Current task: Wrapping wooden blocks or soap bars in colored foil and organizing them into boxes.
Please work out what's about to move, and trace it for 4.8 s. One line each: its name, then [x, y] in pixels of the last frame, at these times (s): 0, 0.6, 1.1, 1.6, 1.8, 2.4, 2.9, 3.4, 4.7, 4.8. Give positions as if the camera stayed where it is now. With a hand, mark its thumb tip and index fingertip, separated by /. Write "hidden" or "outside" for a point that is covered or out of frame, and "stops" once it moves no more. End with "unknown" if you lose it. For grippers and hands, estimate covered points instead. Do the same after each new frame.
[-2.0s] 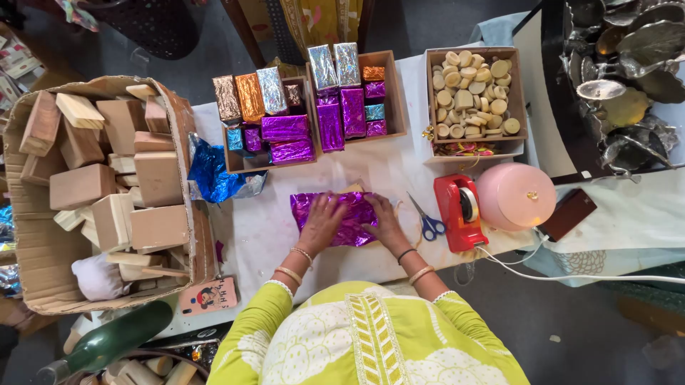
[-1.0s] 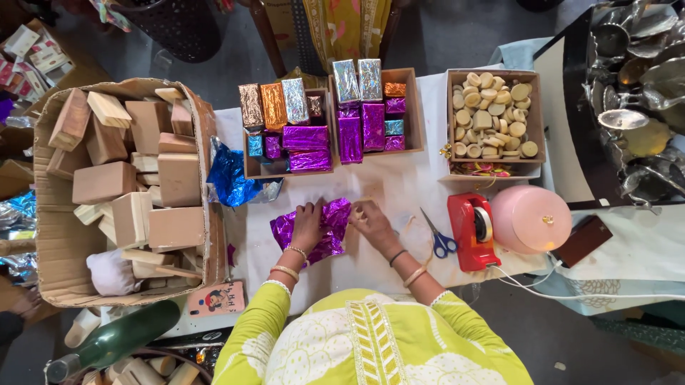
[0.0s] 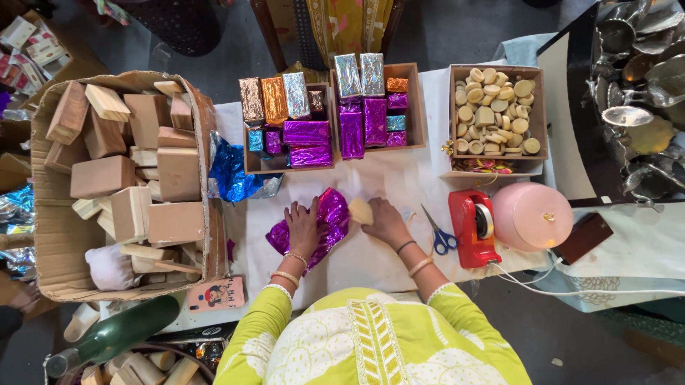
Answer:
purple and silver foil sheet: [316, 228] [350, 218] [353, 216] [353, 212] stops
left hand: [326, 226]/[315, 196] [350, 210]/[336, 179] [332, 212]/[338, 194] [346, 229]/[345, 208] [344, 228]/[343, 209] [351, 228]/[343, 208] [352, 228]/[344, 207] [352, 225]/[345, 208] [345, 240]/[348, 228] [343, 241]/[348, 227]
right hand: [363, 228]/[370, 204] [366, 226]/[367, 208] [356, 231]/[360, 202] [366, 237]/[368, 210] [366, 236]/[367, 211] [361, 232]/[366, 210] [361, 234]/[362, 209] [361, 230]/[361, 209] [353, 217]/[345, 208] [354, 219]/[344, 209]

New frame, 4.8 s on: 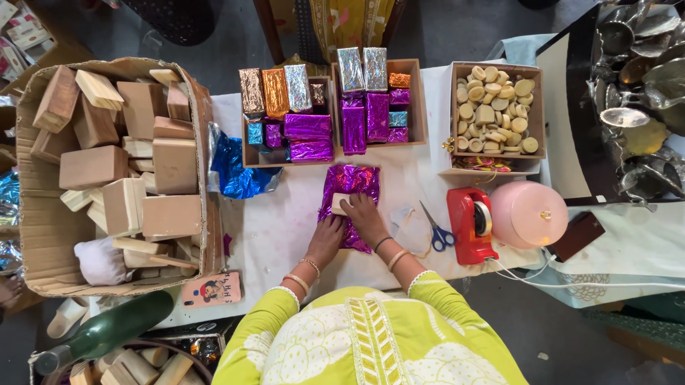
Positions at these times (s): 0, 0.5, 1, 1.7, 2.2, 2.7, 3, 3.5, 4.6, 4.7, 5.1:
left hand: [339, 235]/[344, 221] [337, 238]/[343, 220] [336, 255]/[339, 240] [343, 245]/[342, 240] [344, 212]/[338, 209] [331, 202]/[331, 196] [338, 222]/[347, 213] [339, 225]/[351, 209] [343, 222]/[348, 199] [342, 217]/[343, 197] [324, 215]/[317, 216]
right hand: [351, 212]/[342, 201] [353, 222]/[343, 205] [365, 228]/[373, 201] [364, 231]/[367, 209] [365, 216]/[365, 208] [361, 209]/[365, 203] [362, 206]/[361, 200] [363, 200]/[364, 197] [353, 226]/[351, 198] stops

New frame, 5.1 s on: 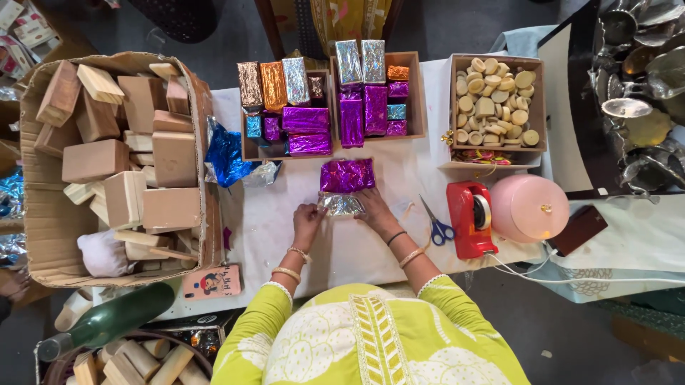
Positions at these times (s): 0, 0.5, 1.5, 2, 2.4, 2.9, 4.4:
purple and silver foil sheet: [346, 187] [347, 186] [347, 192] [347, 198] [347, 200] [350, 205] [354, 203]
left hand: [326, 209]/[319, 211] [333, 214]/[334, 207] [340, 220]/[343, 197] [339, 221]/[342, 198] [339, 220]/[341, 190] [344, 218]/[340, 190] [343, 229]/[348, 204]
right hand: [355, 218]/[352, 192] [355, 218]/[353, 191] [354, 179]/[349, 161] [351, 198]/[357, 190] [354, 202]/[363, 197] [359, 215]/[354, 208] [371, 213]/[366, 210]

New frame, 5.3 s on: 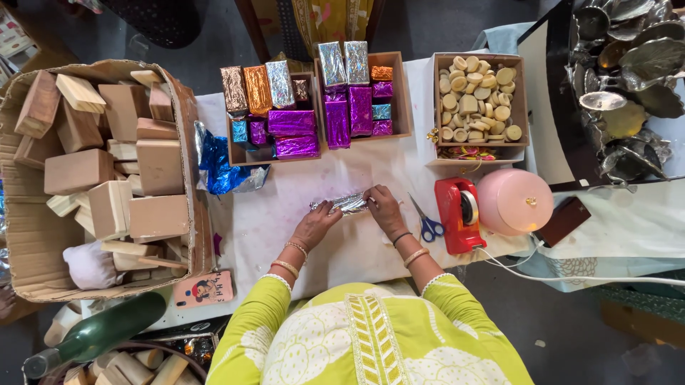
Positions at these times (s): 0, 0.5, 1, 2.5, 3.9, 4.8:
left hand: [328, 217]/[336, 209] [336, 220]/[336, 209] [332, 217]/[336, 207] [333, 218]/[339, 213] [336, 220]/[338, 213] [318, 210]/[310, 200]
right hand: [368, 200]/[367, 196] [365, 199]/[364, 196] [360, 201]/[363, 195] [367, 211]/[362, 208] [359, 213]/[354, 206] [352, 221]/[346, 213]

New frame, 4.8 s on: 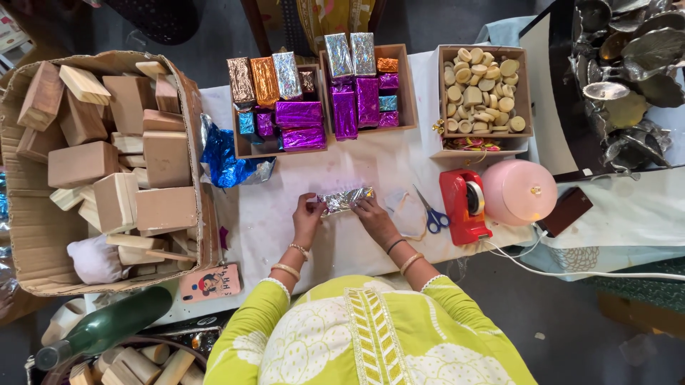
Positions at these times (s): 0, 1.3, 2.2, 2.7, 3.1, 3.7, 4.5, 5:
left hand: [324, 204]/[316, 195] [323, 214]/[326, 204] [335, 218]/[337, 208] [338, 214]/[343, 205] [339, 213]/[343, 208] [340, 211]/[349, 199] stops
right hand: [358, 215]/[352, 207] [359, 212]/[352, 204] [361, 211]/[351, 202] [365, 208]/[356, 202] [366, 206]/[359, 199] [367, 201]/[369, 196] [500, 232]/[507, 225] [484, 222]/[488, 220]

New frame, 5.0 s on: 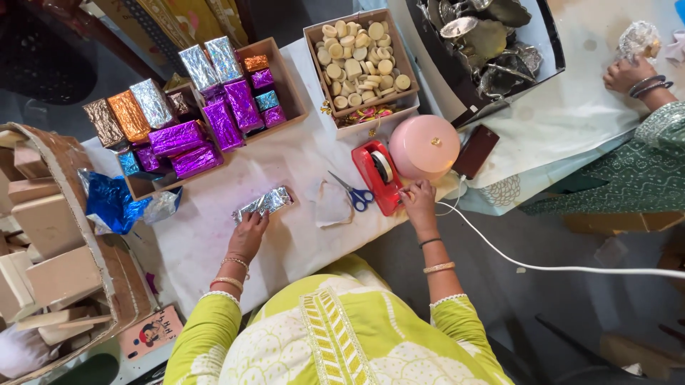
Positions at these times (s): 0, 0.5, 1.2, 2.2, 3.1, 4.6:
piece of clear tape: hidden [409, 198] [406, 205] [274, 211] [272, 211] hidden
right hand: [399, 193]/[403, 190] [406, 199]/[411, 188] [408, 203]/[412, 202] [274, 212]/[279, 209] [278, 212]/[284, 205] [405, 192]/[405, 188]

